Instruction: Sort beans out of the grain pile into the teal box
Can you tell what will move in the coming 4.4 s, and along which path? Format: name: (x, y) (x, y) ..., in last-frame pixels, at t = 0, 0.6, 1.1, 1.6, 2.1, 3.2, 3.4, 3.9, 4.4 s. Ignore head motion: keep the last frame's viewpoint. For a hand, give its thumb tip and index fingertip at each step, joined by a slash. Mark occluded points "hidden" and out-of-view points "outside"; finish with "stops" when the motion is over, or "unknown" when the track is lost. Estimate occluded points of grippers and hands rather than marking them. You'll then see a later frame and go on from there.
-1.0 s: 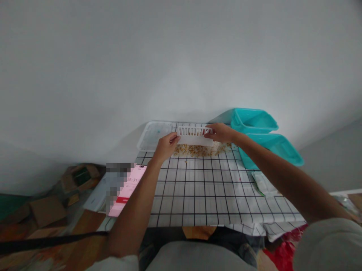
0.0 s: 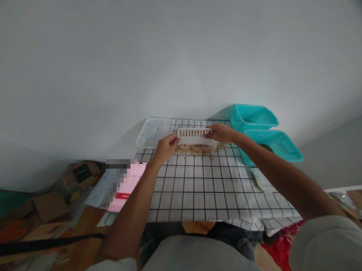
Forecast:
white slotted plastic scraper: (195, 136) (195, 138) (196, 139) (196, 141) (200, 142) (203, 145) (203, 146) (204, 148) (204, 150)
left hand: (180, 139)/(182, 139) (181, 141)/(182, 143) (181, 143)/(184, 141) (181, 144)/(183, 146) (185, 145)/(187, 143) (187, 149)/(188, 151) (188, 149)/(189, 150) (188, 151)/(190, 151) (188, 153)/(190, 154)
right hand: (207, 137)/(204, 135) (208, 138)/(204, 136) (209, 139)/(205, 138) (208, 141)/(205, 139) (212, 142)/(208, 140) (215, 146)/(210, 142) (216, 147)/(211, 144) (216, 148)/(214, 147) (217, 151)/(215, 150)

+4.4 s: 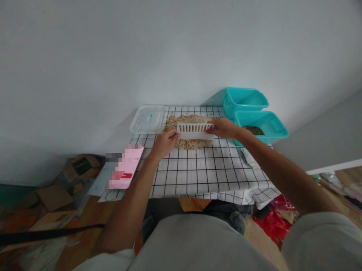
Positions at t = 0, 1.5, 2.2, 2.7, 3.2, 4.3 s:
white slotted plastic scraper: (196, 132) (201, 125) (200, 129) (200, 133) (190, 125) (180, 126)
left hand: (180, 135)/(182, 136) (186, 128)/(188, 129) (185, 131)/(186, 133) (185, 135)/(188, 136) (170, 128)/(174, 131) (164, 129)/(168, 131)
right hand: (207, 132)/(206, 132) (213, 125)/(210, 123) (212, 128)/(209, 127) (213, 134)/(211, 132) (201, 125)/(201, 127) (193, 124)/(192, 126)

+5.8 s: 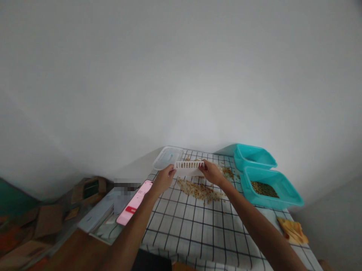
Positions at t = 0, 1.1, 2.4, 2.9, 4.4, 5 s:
white slotted plastic scraper: (189, 169) (195, 175) (194, 172) (196, 175) (207, 178) (230, 187)
left hand: (176, 171)/(177, 173) (181, 179)/(184, 178) (181, 172)/(182, 175) (182, 176)/(183, 180) (194, 178)/(196, 178) (216, 178)/(218, 180)
right hand: (200, 168)/(200, 168) (206, 175)/(207, 175) (205, 173)/(204, 174) (210, 180)/(205, 175) (222, 185)/(219, 183) (245, 205)/(242, 201)

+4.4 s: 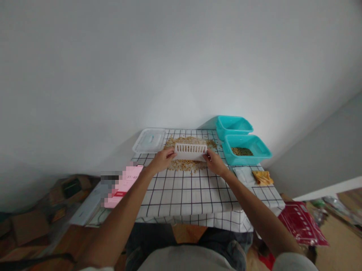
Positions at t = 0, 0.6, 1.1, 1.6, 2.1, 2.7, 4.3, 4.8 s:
white slotted plastic scraper: (191, 152) (212, 156) (221, 168) (206, 168) (211, 171) (225, 179) (263, 146) (277, 229)
teal plastic box with beans: (245, 150) (245, 150) (245, 150) (245, 150) (245, 150) (245, 150) (243, 147) (229, 214)
left hand: (177, 154)/(180, 154) (199, 150)/(200, 152) (210, 157)/(212, 158) (203, 157)/(207, 157) (209, 154)/(213, 155) (209, 167)/(215, 159) (239, 143)/(236, 142) (208, 237)/(213, 200)
right hand: (205, 156)/(203, 155) (225, 168)/(222, 165) (228, 185)/(227, 180) (204, 187)/(206, 179) (211, 183)/(212, 179) (231, 188)/(231, 182) (276, 144)/(271, 143) (298, 219)/(285, 209)

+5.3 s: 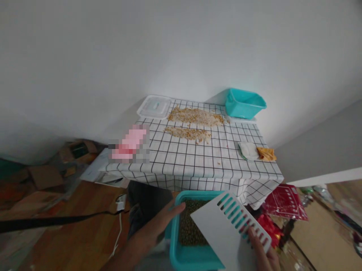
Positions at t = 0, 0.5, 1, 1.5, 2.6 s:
white slotted plastic scraper: (268, 189) (264, 188) (241, 157) (239, 156) (226, 164)
teal plastic box with beans: (201, 230) (206, 208) (201, 205) stops
left hand: (185, 203)/(193, 196) (191, 184)/(197, 188) (185, 185)/(189, 184) (183, 186)/(188, 183) (181, 186)/(185, 186)

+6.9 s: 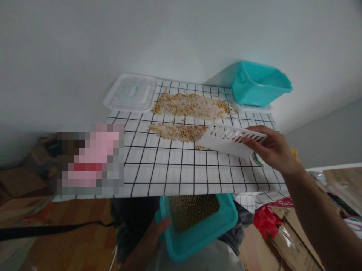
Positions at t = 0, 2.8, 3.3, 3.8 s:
white slotted plastic scraper: (229, 141) (202, 125) (201, 128) (202, 133)
right hand: (244, 141)/(243, 133) (215, 118)/(212, 111) (214, 124)/(211, 117) (216, 130)/(212, 123)

